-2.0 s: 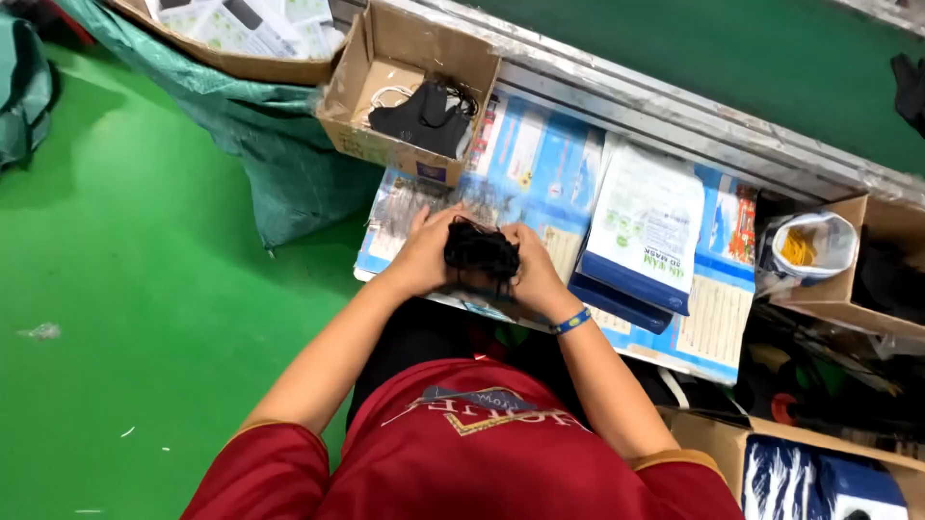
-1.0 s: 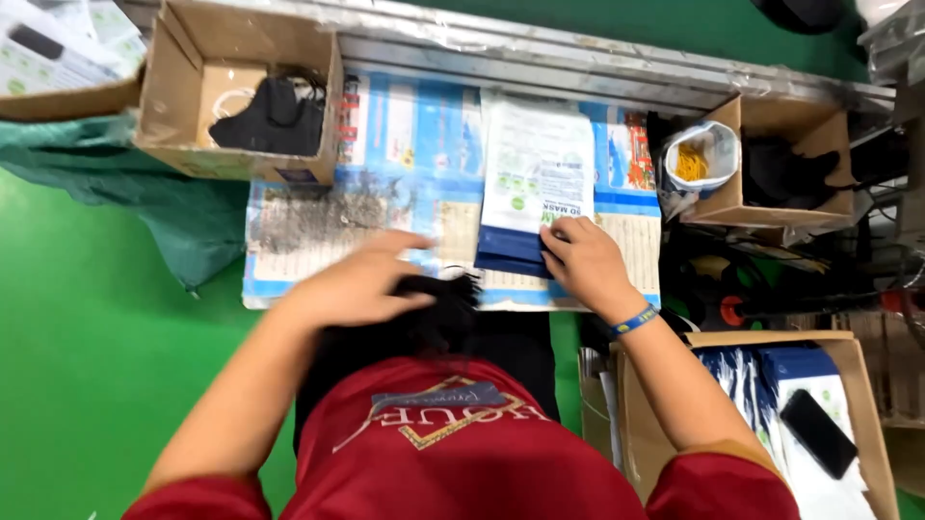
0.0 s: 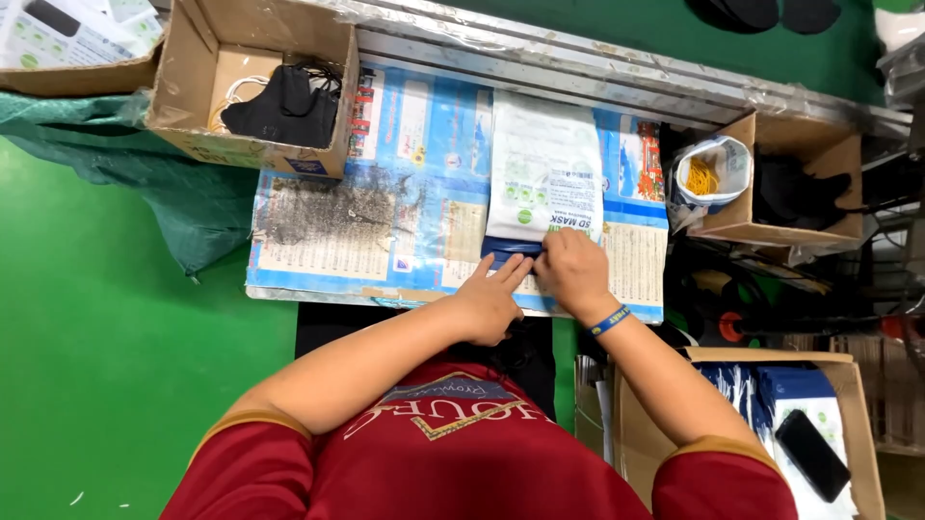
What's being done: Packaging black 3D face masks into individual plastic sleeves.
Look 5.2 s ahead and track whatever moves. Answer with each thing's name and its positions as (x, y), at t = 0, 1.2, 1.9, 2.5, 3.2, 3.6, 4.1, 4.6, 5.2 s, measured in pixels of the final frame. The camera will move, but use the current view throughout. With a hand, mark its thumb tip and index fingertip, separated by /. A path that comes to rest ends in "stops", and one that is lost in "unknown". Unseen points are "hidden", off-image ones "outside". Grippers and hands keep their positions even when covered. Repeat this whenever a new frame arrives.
bunch of black masks: (506, 347) (472, 257) hidden hidden hidden hidden hidden hidden hidden
white and blue mask sleeve: (543, 181) (530, 213) (498, 298) (485, 295) (506, 300) (504, 278) outside outside outside
left hand: (504, 340)/(517, 320) (461, 247)/(485, 213) (459, 356)/(471, 345) (459, 310)/(452, 259) (477, 337)/(457, 325) (470, 293)/(460, 285) (359, 205)/(353, 171) (349, 226)/(334, 198) (353, 235)/(339, 203)
right hand: (546, 255)/(548, 249) (519, 224)/(519, 199) (441, 394)/(403, 373) (492, 283)/(490, 281) (536, 285)/(531, 282) (568, 254)/(566, 246) (601, 213)/(610, 198) (604, 220)/(595, 206) (618, 169)/(651, 130)

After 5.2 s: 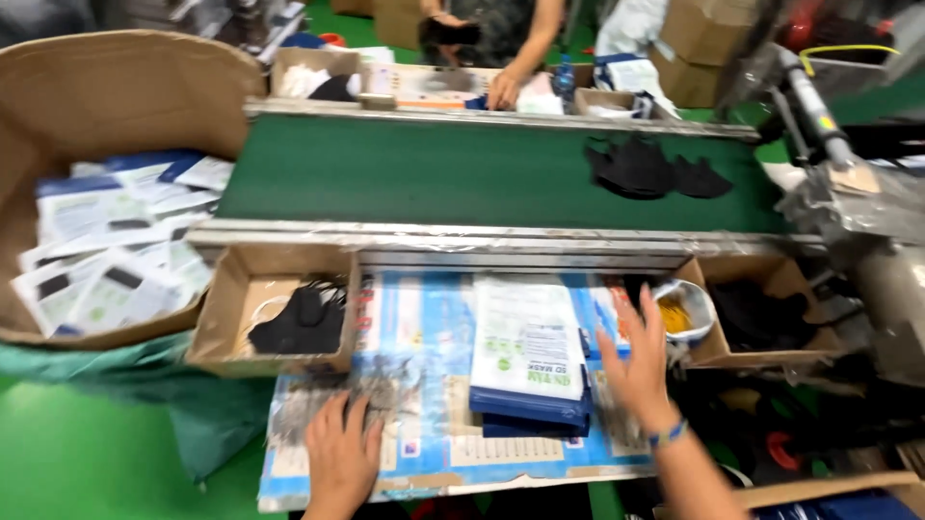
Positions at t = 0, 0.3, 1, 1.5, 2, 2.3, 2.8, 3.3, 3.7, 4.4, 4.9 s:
bunch of black masks: (632, 168) (632, 162) (475, 189) (496, 184) (440, 415) (410, 461) (422, 469) outside outside outside outside
white and blue mask sleeve: (528, 347) (528, 347) (528, 347) (528, 347) (528, 347) (528, 347) (528, 347) (547, 360) (541, 361) (538, 368) (540, 376)
left hand: (378, 426)/(364, 398) (376, 426)/(364, 403) (442, 263)/(422, 240) (494, 197)/(461, 170) (422, 432)/(401, 370) (419, 467)/(393, 414) (416, 452)/(402, 404) (402, 518)/(410, 488) outside/(529, 491) outside/(530, 518) outside/(529, 496)
right hand: (600, 333)/(618, 298) (640, 178)/(670, 164) (500, 200)/(519, 181) (523, 187)/(532, 173) (476, 446)/(456, 367) (419, 467)/(410, 422) (437, 471)/(436, 430) (562, 431)/(555, 411) (546, 451)/(541, 434) (544, 443)/(545, 438) (537, 419)/(517, 409)

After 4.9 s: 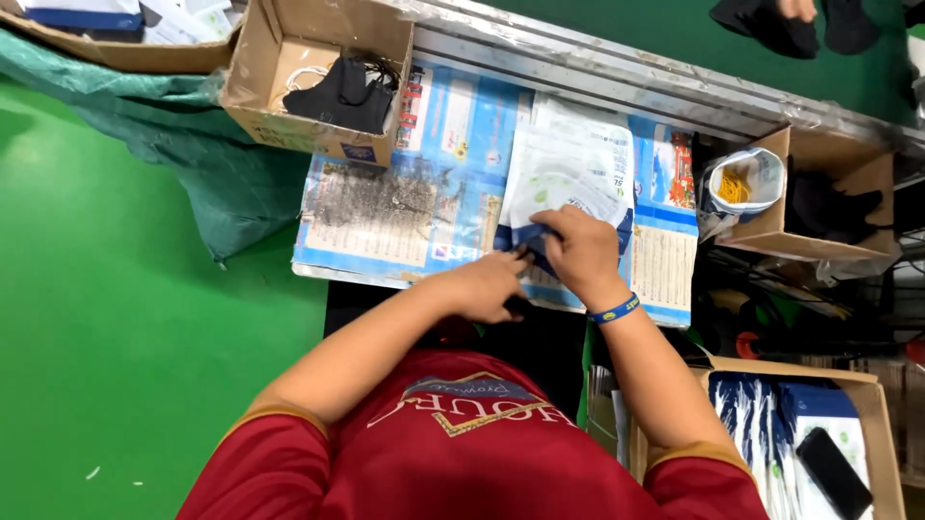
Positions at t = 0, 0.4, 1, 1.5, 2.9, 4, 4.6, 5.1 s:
bunch of black masks: (513, 311) (499, 256) (476, 263) (459, 246) hidden hidden hidden hidden
white and blue mask sleeve: (567, 195) (570, 204) (565, 225) (542, 229) (513, 332) (457, 137) outside outside
left hand: (511, 327)/(521, 304) (482, 255)/(511, 219) (464, 245)/(464, 228) (471, 248)/(477, 237) (501, 303)/(494, 291) (367, 139)/(377, 150) (383, 212)/(368, 178) (384, 212)/(373, 185)
right hand: (552, 233)/(535, 218) (552, 227)/(539, 216) (526, 237)/(522, 209) (485, 266)/(496, 218) (528, 294)/(527, 287) (689, 244)/(681, 233) (630, 234)/(642, 222) (616, 229)/(628, 216)

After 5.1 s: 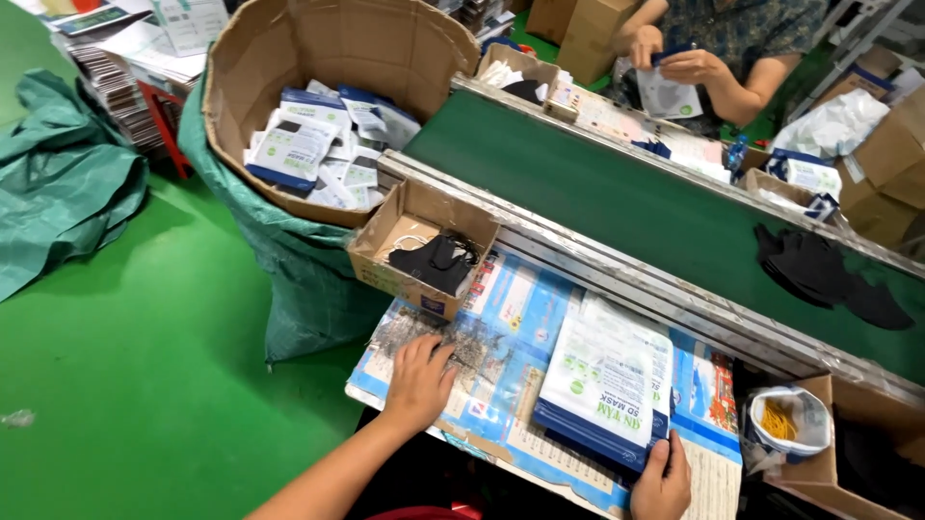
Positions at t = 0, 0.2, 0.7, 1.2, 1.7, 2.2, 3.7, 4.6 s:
bunch of black masks: (807, 266) (807, 266) (797, 255) (636, 217) (621, 218) (610, 294) (544, 517) outside
white and blue mask sleeve: (604, 383) (604, 383) (604, 383) (604, 383) (604, 383) (604, 383) (578, 402) (572, 415)
left hand: (453, 372)/(450, 347) (453, 375)/(450, 349) (451, 383)/(451, 357) (465, 376)/(465, 352) (596, 207)/(560, 205) (594, 307)/(588, 262) (521, 512)/(528, 485) outside
right hand: (663, 443)/(676, 433) (672, 450)/(680, 438) (798, 287)/(842, 282) (641, 246)/(648, 243) (624, 244)/(650, 229) (624, 302)/(620, 275) (570, 480)/(568, 454) (561, 489)/(563, 479)

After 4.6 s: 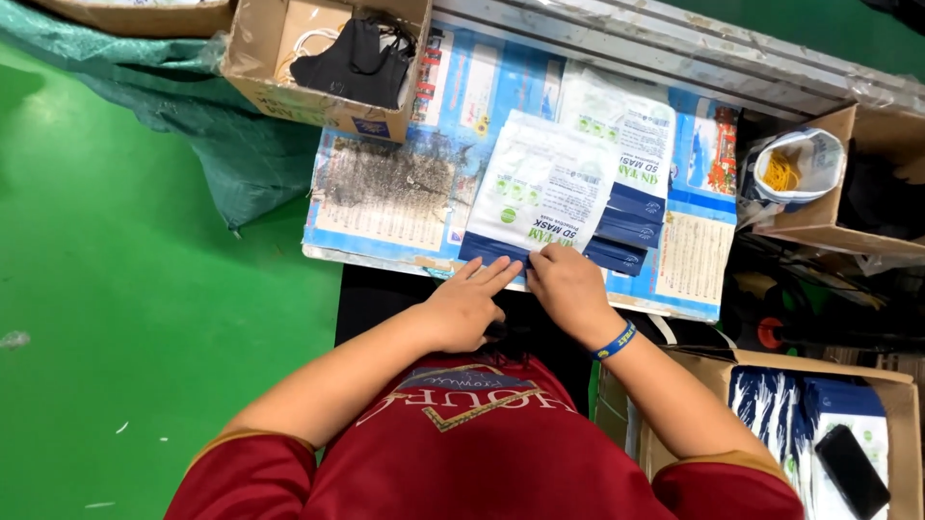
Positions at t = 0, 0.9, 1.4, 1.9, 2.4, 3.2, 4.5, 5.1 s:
bunch of black masks: (506, 332) (487, 282) (447, 221) (439, 263) hidden hidden hidden hidden
white and blue mask sleeve: (538, 195) (532, 180) (529, 188) (518, 229) (488, 330) (509, 278) outside outside
white and blue mask sleeve: hidden hidden (509, 224) (509, 224) (509, 224) (509, 224) (510, 200) (610, 161)
left hand: (485, 344)/(499, 327) (468, 280)/(488, 257) (459, 218)/(459, 202) (454, 257)/(476, 234) (490, 352)/(495, 338) (476, 293)/(468, 282) (451, 256)/(434, 185) (560, 220)/(555, 157)
right hand: (533, 270)/(534, 260) (539, 226)/(515, 208) (473, 240)/(476, 195) (477, 283)/(475, 235) (478, 363)/(469, 293) (525, 277)/(523, 273) (647, 217)/(674, 200) (641, 224)/(650, 194)

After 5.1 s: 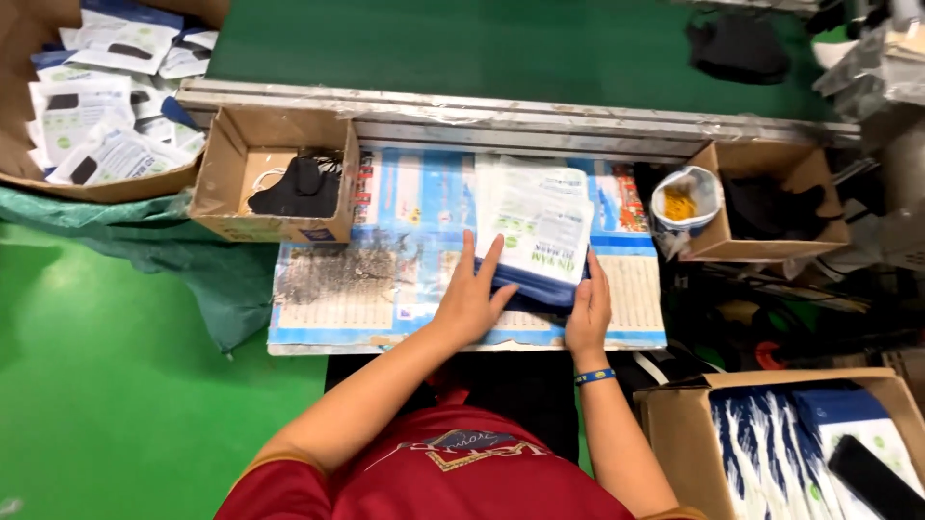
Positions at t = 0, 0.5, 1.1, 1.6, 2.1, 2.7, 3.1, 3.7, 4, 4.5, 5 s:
bunch of black masks: (737, 48) (737, 48) outside outside (463, 6) (317, 277) (306, 294) (300, 255) (337, 273) (456, 359) (438, 362)
white and blue mask sleeve: (535, 234) (529, 233) (529, 233) (529, 233) (529, 233) (529, 233) (529, 233) (529, 233) (539, 242) (501, 258) (490, 258)
left hand: (513, 289)/(497, 237) (448, 279)/(433, 239) (399, 276)/(387, 246) (432, 106)/(398, 79) (464, 78)/(424, 43) (380, 298)/(365, 244) (392, 306)/(383, 262) (377, 317)/(376, 262) (356, 329)/(376, 325) (476, 400)/(475, 382) (464, 391)/(463, 388)
right hand: (583, 279)/(587, 253) (608, 281)/(598, 251) (659, 57)/(699, 37) (473, 77)/(488, 57) (518, 54)/(531, 40) (414, 281)/(407, 261) (434, 291)/(433, 276) (416, 323)/(409, 299) (538, 298)/(534, 286) (500, 318)/(495, 304) (501, 316)/(503, 310)

